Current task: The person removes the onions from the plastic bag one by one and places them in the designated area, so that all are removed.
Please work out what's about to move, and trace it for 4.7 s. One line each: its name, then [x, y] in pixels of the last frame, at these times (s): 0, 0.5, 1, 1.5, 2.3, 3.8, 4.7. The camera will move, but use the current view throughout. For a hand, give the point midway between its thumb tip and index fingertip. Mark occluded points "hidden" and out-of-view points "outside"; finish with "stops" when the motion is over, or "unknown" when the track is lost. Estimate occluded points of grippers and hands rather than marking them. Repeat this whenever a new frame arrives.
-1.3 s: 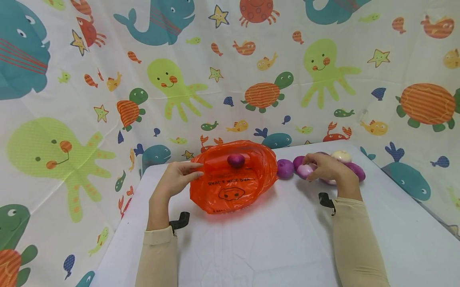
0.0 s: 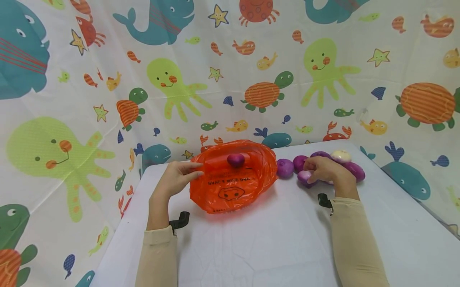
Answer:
right hand: [301, 177] [302, 177] [302, 177] [301, 177] [291, 158] [254, 156] [230, 165]

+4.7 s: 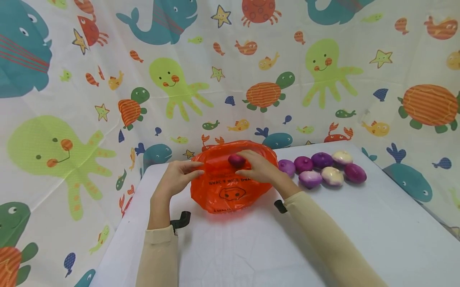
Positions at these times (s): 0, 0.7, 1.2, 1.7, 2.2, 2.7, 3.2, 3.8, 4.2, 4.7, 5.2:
purple and white onion: [236, 161] [236, 161] [235, 161] [235, 161] [234, 163] [229, 169] [229, 171] [230, 174] [228, 170] [230, 168] [238, 170]
right hand: [231, 165] [222, 163] [224, 167] [226, 163] [225, 166] [221, 170] [218, 172] [220, 173] [218, 172] [219, 171] [227, 172]

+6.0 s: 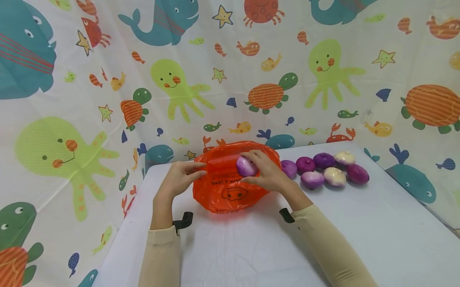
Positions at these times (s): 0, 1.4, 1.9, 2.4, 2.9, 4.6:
purple and white onion: [247, 166] [273, 154] [283, 154] [290, 157] [292, 162] [292, 177]
right hand: [237, 169] [265, 155] [275, 155] [282, 157] [283, 164] [284, 180]

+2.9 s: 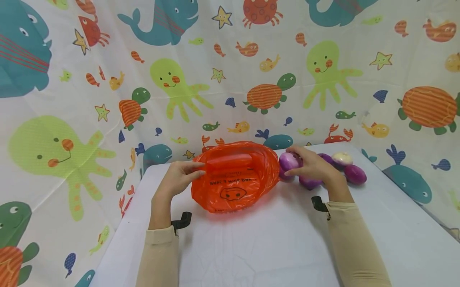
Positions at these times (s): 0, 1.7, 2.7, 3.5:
purple and white onion: [290, 163] [290, 178] [289, 181] [289, 182]
right hand: [282, 164] [282, 180] [281, 184] [282, 185]

